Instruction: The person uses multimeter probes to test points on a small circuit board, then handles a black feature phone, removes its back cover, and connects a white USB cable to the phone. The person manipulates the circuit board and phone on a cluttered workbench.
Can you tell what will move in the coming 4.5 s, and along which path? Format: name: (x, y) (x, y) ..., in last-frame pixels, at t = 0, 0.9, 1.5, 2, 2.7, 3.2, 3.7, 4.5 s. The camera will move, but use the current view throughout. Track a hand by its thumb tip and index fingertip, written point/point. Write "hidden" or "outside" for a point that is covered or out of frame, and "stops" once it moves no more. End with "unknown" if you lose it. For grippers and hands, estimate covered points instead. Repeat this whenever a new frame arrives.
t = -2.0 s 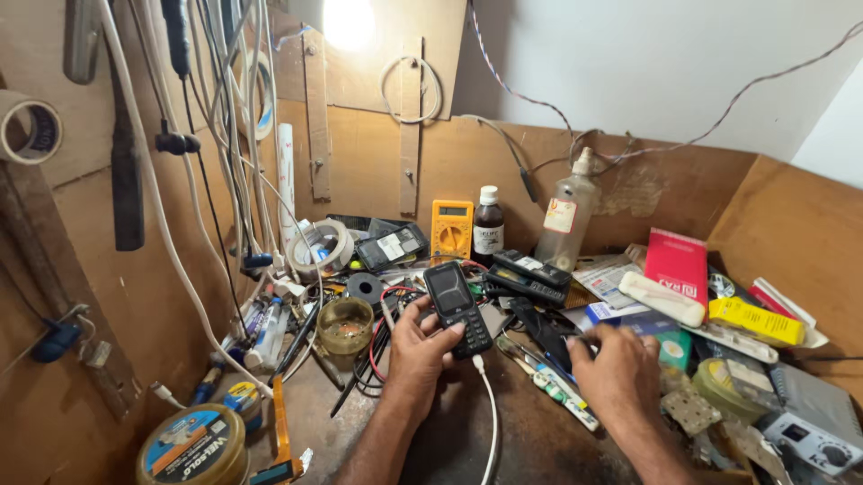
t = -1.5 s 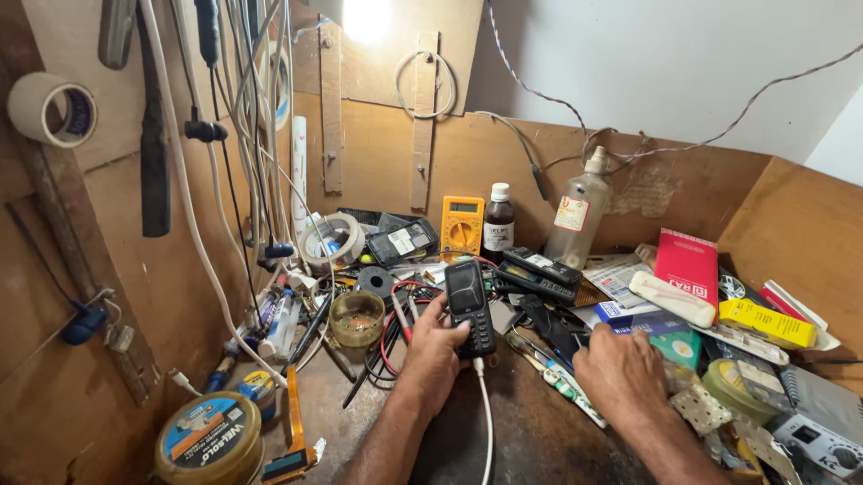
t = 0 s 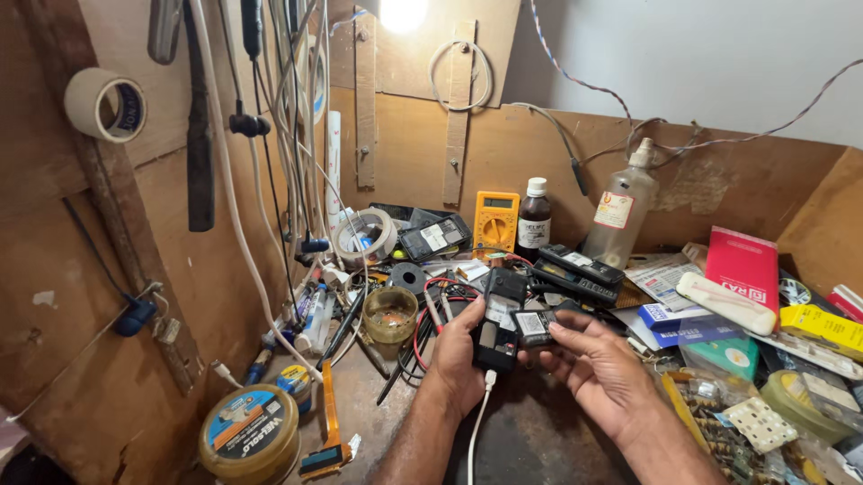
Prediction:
black phone back cover: (542, 326) (526, 322) (507, 334) (504, 333) (500, 338) (501, 337) (504, 344) (504, 344)
right hand: (558, 326)/(554, 316) (532, 322)/(523, 305) (520, 323)/(520, 302) (508, 329)/(511, 299) (510, 333)/(507, 301) (524, 299)/(514, 311) stops

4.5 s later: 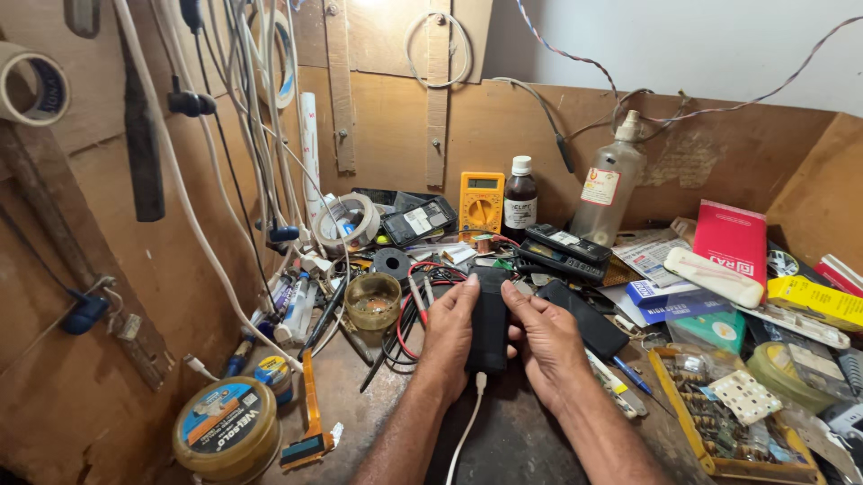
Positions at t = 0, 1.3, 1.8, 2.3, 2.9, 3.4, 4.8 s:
black feature phone: (488, 319) (488, 323) (481, 314) (465, 296) (493, 291) stops
white USB cable: (467, 428) (469, 430) (470, 423) (482, 419) (493, 414) (491, 415) (484, 413)
left hand: (470, 277)/(496, 291) (478, 282)/(496, 295) (443, 276)/(492, 286) (462, 276)/(474, 274) (482, 299)/(481, 283) (480, 297)/(480, 282) (474, 297)/(475, 280)
right hand: (509, 286)/(503, 299) (500, 295)/(498, 307) (520, 283)/(500, 301) (470, 325)/(479, 321) (512, 308)/(502, 309) (517, 306)/(502, 308) (505, 315)/(496, 307)

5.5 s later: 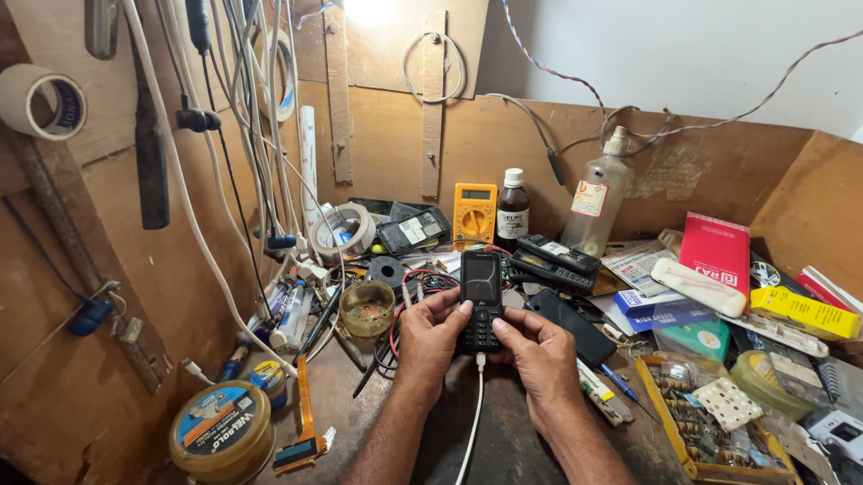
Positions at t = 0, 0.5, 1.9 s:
black feature phone: (480, 300) (482, 299) (467, 312)
white USB cable: (475, 419) (475, 418) outside
left hand: (468, 305)/(469, 289) (478, 315)/(470, 287) (484, 336)/(446, 312)
right hand: (498, 322)/(491, 312) (500, 318)/(493, 307) (511, 312)/(509, 323)

